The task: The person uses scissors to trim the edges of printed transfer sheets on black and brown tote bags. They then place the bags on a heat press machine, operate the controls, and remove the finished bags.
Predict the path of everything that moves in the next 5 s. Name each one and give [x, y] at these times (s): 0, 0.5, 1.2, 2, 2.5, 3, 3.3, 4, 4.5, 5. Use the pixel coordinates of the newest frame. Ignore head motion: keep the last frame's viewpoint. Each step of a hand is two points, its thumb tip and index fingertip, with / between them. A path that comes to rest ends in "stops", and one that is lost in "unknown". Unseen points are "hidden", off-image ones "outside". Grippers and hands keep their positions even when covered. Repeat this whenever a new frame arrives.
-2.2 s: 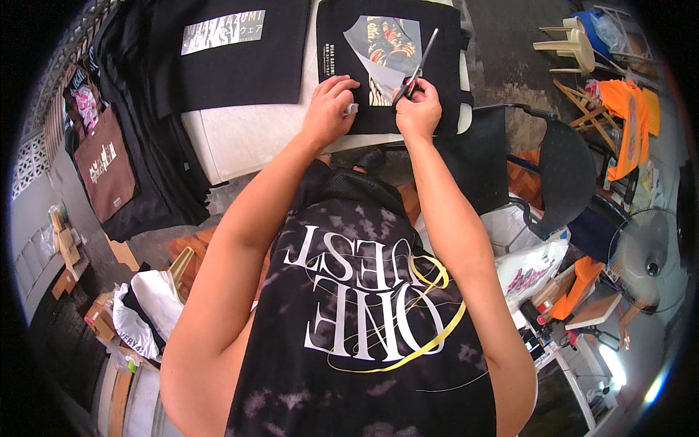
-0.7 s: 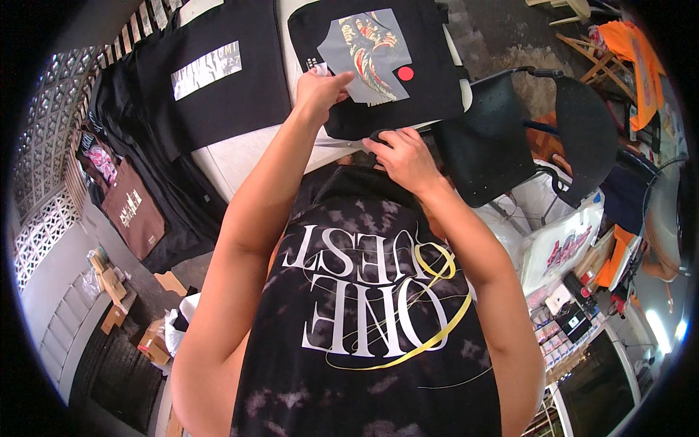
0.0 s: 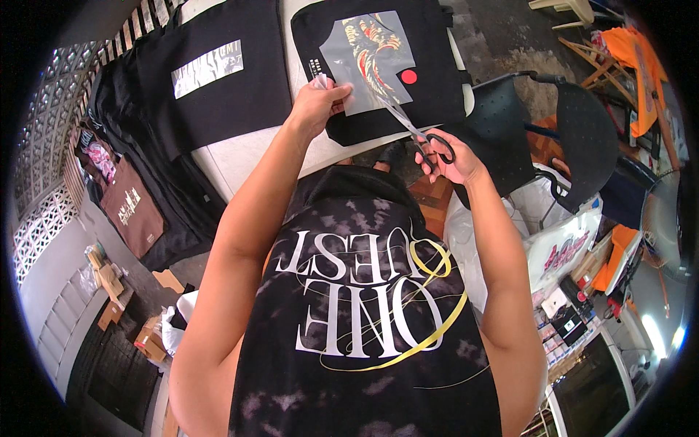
black-handled scissors: [416, 132] [405, 119] [377, 94] [444, 145] [427, 135] [423, 120] [422, 118] [413, 104] [411, 100] [447, 127]
crumpled translucent film scraps: [321, 82] [322, 84] [323, 88] [327, 130] hidden hidden hidden hidden hidden hidden
left hand: [350, 87]/[333, 89] [348, 87]/[332, 93] [346, 91]/[333, 95] [324, 114]/[326, 120] [376, 112]/[380, 85] [375, 113]/[382, 88] stops
right hand: [434, 137]/[419, 139] [416, 124]/[409, 126] [382, 99]/[377, 101] [441, 159]/[441, 144] [429, 151]/[426, 139] [429, 133]/[422, 126] [429, 132]/[421, 121] [420, 114]/[411, 107] [416, 112]/[409, 103] [457, 142]/[449, 132]

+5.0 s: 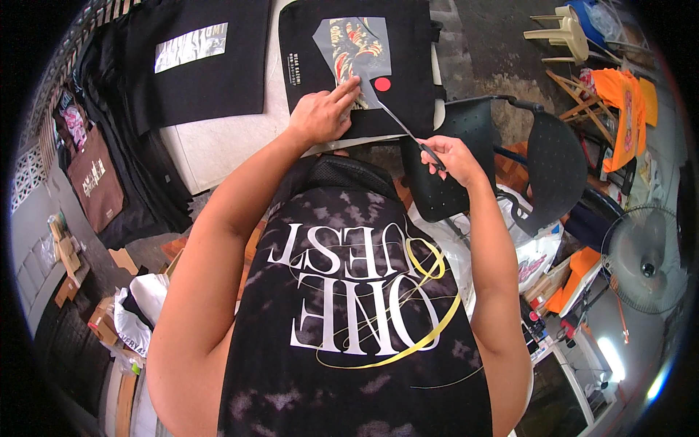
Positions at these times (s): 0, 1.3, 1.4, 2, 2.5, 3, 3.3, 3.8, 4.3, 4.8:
black-handled scissors: [414, 138] [388, 123] [388, 122] [380, 116] [375, 109] [378, 112] [406, 115] [407, 98] [406, 86] [409, 78]
left hand: [344, 118]/[359, 92] [345, 119]/[366, 100] [344, 119]/[365, 100] [344, 118]/[366, 99] [346, 119]/[366, 100] [345, 118]/[365, 100] [352, 111]/[361, 94] [372, 92]/[362, 71] [362, 87]/[362, 78] [359, 88]/[361, 77]
right hand: [421, 154]/[416, 144] [393, 148]/[396, 132] [391, 145]/[394, 131] [380, 134]/[380, 126] [376, 124]/[372, 117] [383, 130]/[379, 125] [408, 127]/[405, 120] [416, 101]/[412, 109] [416, 89]/[418, 96] [416, 86]/[410, 85]

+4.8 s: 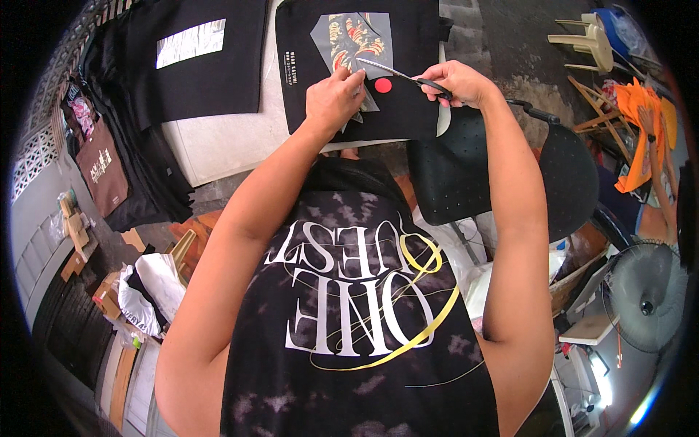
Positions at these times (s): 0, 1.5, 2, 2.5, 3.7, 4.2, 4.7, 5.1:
black-handled scissors: [414, 79] [353, 282] outside [321, 435] [354, 431] [372, 431] [443, 426] [338, 181]
brown tote bag with transfer sheet: hidden hidden [397, 395] [397, 395] [399, 435] [464, 427] [492, 218] [258, 79]
left hand: [360, 87]/[362, 75] [423, 243]/[413, 240] [452, 247]/[442, 237] [450, 268]/[453, 258] [433, 433]/[432, 430] [515, 435]/[522, 430] unknown
right hand: [421, 88]/[416, 86] [347, 285]/[346, 283] outside [319, 434]/outside [362, 433]/[362, 432] unknown

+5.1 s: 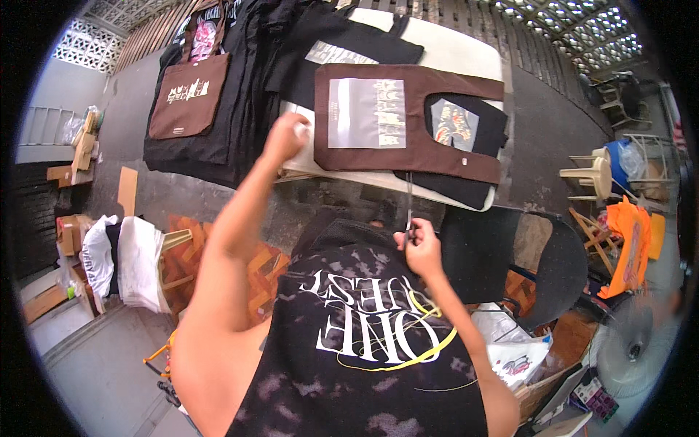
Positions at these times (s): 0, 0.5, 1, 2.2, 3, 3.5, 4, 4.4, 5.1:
black-handled scissors: [410, 216] [378, 189] [374, 182] [367, 199] [348, 178] [349, 143] [382, 139] [424, 228] [422, 366]
rectangular translucent film strip: hidden hidden hidden hidden hidden hidden [359, 115] [383, 152] [332, 232]
left hand: [302, 127]/[303, 121] [356, 159]/[361, 143] [360, 156]/[363, 147] [329, 154]/[334, 145] [339, 155]/[342, 149] [340, 157]/[342, 150] [349, 153]/[350, 142] [369, 184]/[374, 177] [388, 233]/[394, 228]
right hand: [392, 233]/[408, 219] [377, 198]/[372, 198] [369, 196]/[368, 199] [368, 209]/[369, 209] [339, 188]/[344, 192] [344, 154]/[347, 156] [379, 147]/[378, 143] [409, 235]/[415, 227] [428, 360]/[427, 357]

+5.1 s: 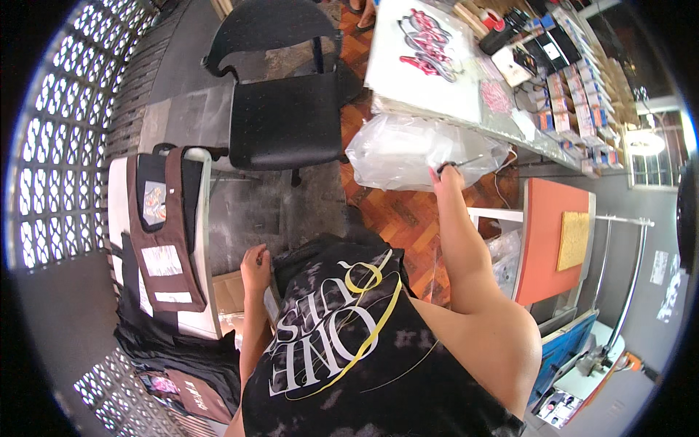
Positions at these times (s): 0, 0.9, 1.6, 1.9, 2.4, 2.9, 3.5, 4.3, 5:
black-handled scissors: [453, 165] [382, 208] [281, 216] [225, 245] [227, 267] [217, 220] hidden [576, 297] [546, 275]
black tote bag with wave print: [159, 203] [159, 203] [159, 203] [159, 203] [173, 216] [191, 197] [581, 268] [656, 277] [580, 248]
brown tote bag with transfer sheet: [164, 259] [185, 267] [123, 172] [117, 301] [156, 306] [156, 306] hidden hidden hidden
left hand: [266, 253]/[263, 247] [199, 300]/[206, 300] [53, 290]/[52, 273] [117, 352]/[117, 343] [209, 262]/[199, 252] [187, 205]/[181, 204] [424, 187]/[448, 89] unknown
right hand: [445, 159]/[442, 158] [385, 201]/[388, 190] [281, 230]/[287, 217] [237, 253]/[233, 244] [236, 266]/[229, 261] [229, 239]/[223, 205] unknown

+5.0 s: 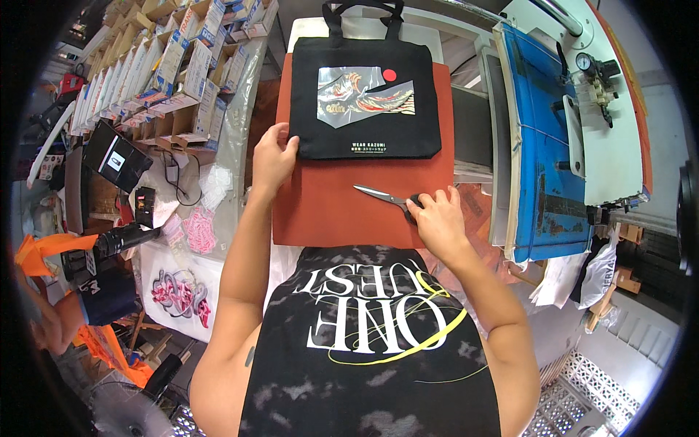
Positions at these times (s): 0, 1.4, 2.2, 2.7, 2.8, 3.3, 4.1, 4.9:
left hand: [293, 137]/[284, 126] [307, 141]/[316, 114] [354, 88]/[355, 67] [323, 59]/[315, 48] [314, 61]/[290, 59] [318, 84]/[316, 82] [321, 65]/[336, 45] [328, 105]/[333, 85]
right hand: [417, 210]/[413, 199] [413, 137]/[422, 117] [377, 95]/[393, 74] [410, 71]/[426, 60] [421, 75]/[439, 73] [418, 87]/[422, 84] [386, 66]/[404, 46] [407, 113]/[415, 95]

